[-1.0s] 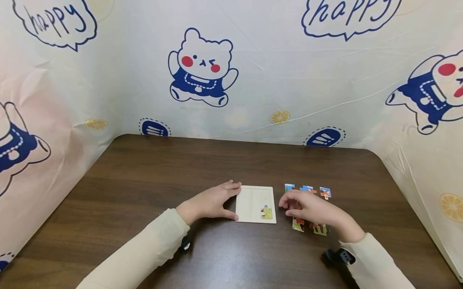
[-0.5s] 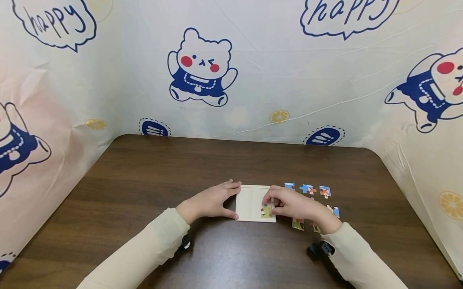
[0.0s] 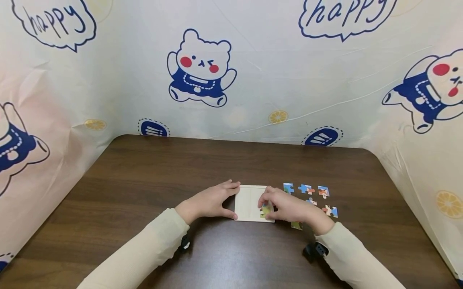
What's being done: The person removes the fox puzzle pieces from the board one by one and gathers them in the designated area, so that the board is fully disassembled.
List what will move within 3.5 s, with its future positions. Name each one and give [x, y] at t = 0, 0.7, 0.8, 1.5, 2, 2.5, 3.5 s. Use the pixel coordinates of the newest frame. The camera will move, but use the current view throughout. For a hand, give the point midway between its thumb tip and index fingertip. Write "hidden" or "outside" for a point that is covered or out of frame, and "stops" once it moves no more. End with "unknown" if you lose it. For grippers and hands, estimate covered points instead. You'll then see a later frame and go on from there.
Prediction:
yellow-green corner puzzle piece: [265, 211] [264, 211] [265, 210] [278, 209] [297, 208] [318, 210] [339, 229]
right hand: [256, 214] [255, 211] [254, 211] [268, 209] [288, 207] [308, 209] [329, 226]

